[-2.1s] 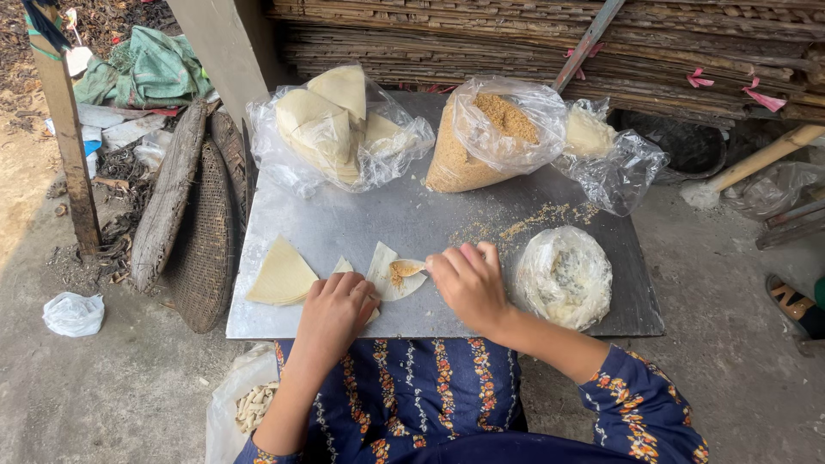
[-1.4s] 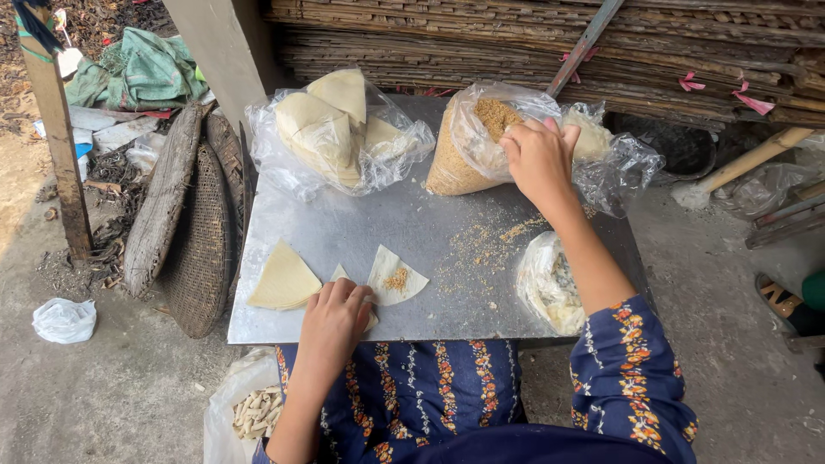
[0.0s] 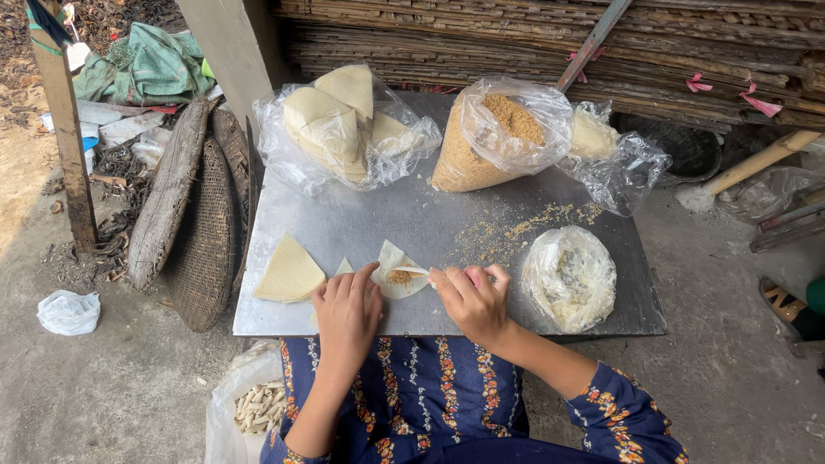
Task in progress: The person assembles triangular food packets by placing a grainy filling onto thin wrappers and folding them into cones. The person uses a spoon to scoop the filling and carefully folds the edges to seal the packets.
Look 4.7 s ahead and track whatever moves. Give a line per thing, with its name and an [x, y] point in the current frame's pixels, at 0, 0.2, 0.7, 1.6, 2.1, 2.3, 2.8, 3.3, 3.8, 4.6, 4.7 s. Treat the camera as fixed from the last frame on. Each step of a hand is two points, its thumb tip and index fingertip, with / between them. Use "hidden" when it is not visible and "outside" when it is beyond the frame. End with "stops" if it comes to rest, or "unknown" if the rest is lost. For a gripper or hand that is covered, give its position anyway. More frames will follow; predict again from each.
white plastic spoon: [415, 271] [459, 249] [459, 223] stops
wrapper with grainy filling: [398, 272] [412, 269] [405, 234] [396, 215] [397, 214] [396, 214] [397, 203] [381, 193] [380, 187] [371, 192] [369, 192]
left hand: [376, 289]/[372, 263] [396, 282]/[391, 252] [396, 251]/[393, 227] [391, 233]/[392, 224] [393, 234]/[394, 225] [390, 226]/[388, 222] [396, 216]/[395, 208] [379, 199]/[378, 193] [378, 194]/[378, 182] [364, 199]/[363, 181] [364, 201]/[362, 182]
right hand: [436, 281]/[433, 270] [476, 248]/[479, 246] [431, 252]/[429, 236] [411, 222]/[410, 216] [403, 243]/[400, 218] [403, 232]/[401, 218] [401, 209]/[401, 203] [386, 199]/[383, 190] [391, 196]/[384, 179] [374, 196]/[371, 182] [379, 197]/[370, 182]

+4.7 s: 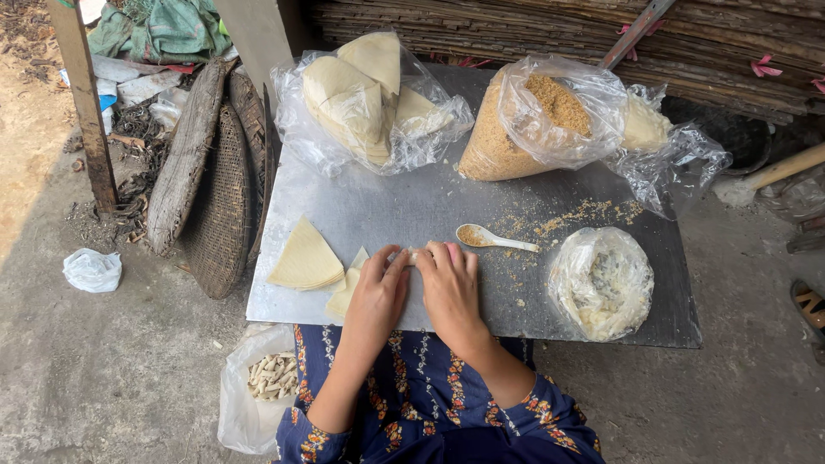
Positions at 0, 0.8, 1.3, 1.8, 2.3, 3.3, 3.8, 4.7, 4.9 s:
white plastic spoon: [491, 238] [491, 238] [489, 275] [446, 259] [494, 212] [487, 177] stops
wrapper with grainy filling: [411, 256] [421, 256] outside hidden hidden hidden hidden hidden hidden
thin stack of triangular wrappers: [346, 287] [346, 287] [346, 287] [346, 287] [339, 287] [339, 271] [336, 267] [334, 254] [332, 253]
single triangular wrapper: hidden hidden hidden hidden hidden hidden hidden [337, 96] [367, 98]
left hand: [406, 276]/[405, 253] [408, 265]/[410, 243] [239, 452]/[231, 441] [195, 394]/[196, 387] [242, 298]/[239, 278] [260, 196]/[260, 187] [258, 212]/[260, 198] [294, 196]/[287, 156] [289, 202]/[287, 173]
right hand: [425, 271]/[416, 251] [484, 284]/[494, 249] [501, 334]/[513, 311] [435, 295]/[438, 274] [485, 219]/[497, 206] [278, 199]/[275, 188] [366, 105]/[364, 95] [349, 111]/[349, 100] [377, 118]/[377, 108]

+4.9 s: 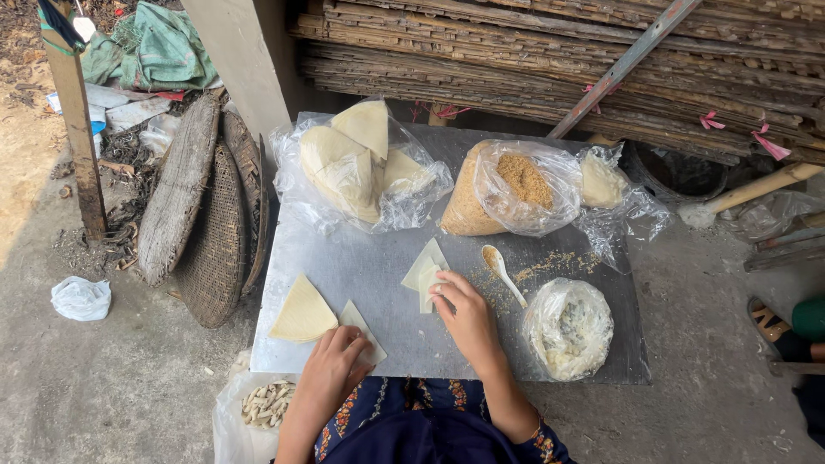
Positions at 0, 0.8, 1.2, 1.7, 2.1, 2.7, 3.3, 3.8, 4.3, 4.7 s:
thin stack of triangular wrappers: [362, 333] [357, 324] [364, 319] [417, 328] [432, 295] [426, 300] stops
single triangular wrapper: [429, 289] [446, 264] [439, 278] [453, 276] hidden hidden hidden hidden hidden hidden
small stack of triangular wrappers: hidden hidden hidden hidden hidden hidden [301, 307] [355, 307] [349, 302] [365, 298]
single triangular wrapper: hidden hidden hidden hidden hidden hidden hidden hidden [375, 308] [412, 294]
left hand: [369, 370]/[367, 346] [360, 333]/[359, 326] [374, 320]/[373, 315] [434, 335]/[429, 320] [421, 314]/[430, 303] [407, 308]/[406, 298] [310, 323]/[305, 318] [362, 333]/[359, 328] [390, 337]/[389, 327] [382, 334]/[378, 311]
right hand: [434, 298]/[434, 290] [450, 278]/[453, 269] [451, 305]/[449, 296] [450, 323]/[447, 313] [471, 319]/[468, 308] [480, 325]/[473, 309] [447, 329]/[439, 317] [416, 332]/[407, 320] [403, 333]/[400, 311] [432, 312]/[430, 304]

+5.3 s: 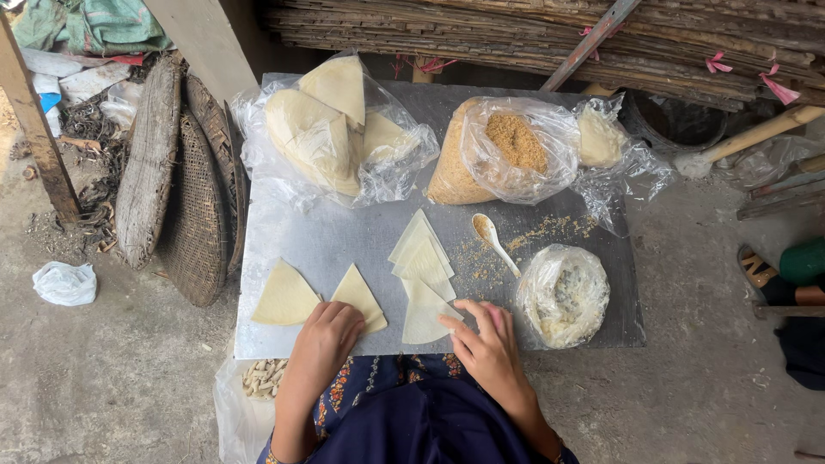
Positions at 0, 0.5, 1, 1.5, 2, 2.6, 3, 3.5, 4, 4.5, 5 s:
plastic-covered bowl of paste: [563, 295] [563, 295] [563, 295] [563, 295] [563, 295] [563, 295] [563, 295] [563, 295] [551, 294] [541, 291] [566, 266]
small stack of triangular wrappers: [357, 298] [357, 299] [356, 295] [358, 295] [353, 299] [353, 305] [350, 289] [340, 299] stops
single triangular wrapper: [427, 313] [437, 283] [414, 279] [408, 287] [408, 287] [408, 287] hidden hidden hidden hidden hidden
single triangular wrapper: hidden hidden hidden hidden hidden [361, 292] [419, 313] stops
left hand: [361, 325]/[359, 320] [354, 315]/[356, 293] [362, 319]/[359, 310] [356, 327]/[352, 322] [340, 346]/[344, 330] [341, 329]/[336, 310] [381, 327]/[381, 317] [440, 335]/[442, 323] [446, 322]/[444, 312] [440, 327]/[438, 316] [443, 328]/[440, 317]
right hand: [453, 334]/[446, 317] [453, 293]/[458, 287] [425, 314]/[419, 304] [418, 326]/[416, 310] [368, 338]/[365, 328] [369, 315]/[362, 307] [445, 335]/[443, 327] [532, 314]/[526, 298] [578, 330]/[572, 307] [536, 324]/[551, 309] [563, 309]/[579, 289]

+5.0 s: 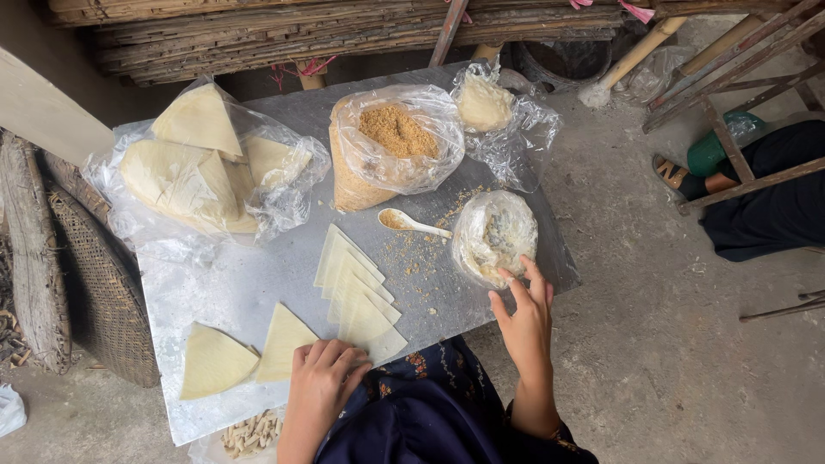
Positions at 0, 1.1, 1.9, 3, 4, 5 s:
plastic-covered bowl of paste: [495, 238] [473, 253] [458, 257] stops
left hand: [368, 366]/[361, 355] [362, 380]/[355, 370] [351, 401]/[342, 398] [344, 372]/[293, 325] [342, 387]/[290, 339] [346, 398]/[290, 339]
right hand: [490, 296]/[500, 272] [501, 311]/[486, 295] [378, 339]/[331, 328] [369, 327]/[312, 331] [352, 273]/[292, 276] [365, 301]/[305, 291]

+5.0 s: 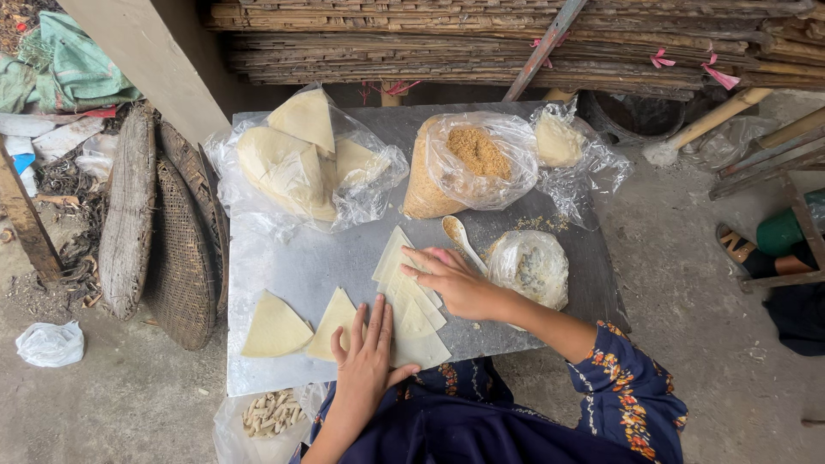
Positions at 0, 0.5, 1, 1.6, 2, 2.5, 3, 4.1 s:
left hand: [422, 369]/[384, 306] [409, 350]/[381, 308] [393, 330]/[386, 320] [388, 327]/[377, 321] [389, 324]/[377, 315] [383, 320]/[372, 311] stops
right hand: [450, 288]/[402, 268] [436, 273]/[391, 255] [442, 276]/[396, 261] [430, 283]/[393, 260] [435, 282]/[387, 260] [427, 264]/[384, 240] [428, 274]/[388, 253] [420, 248]/[392, 220]

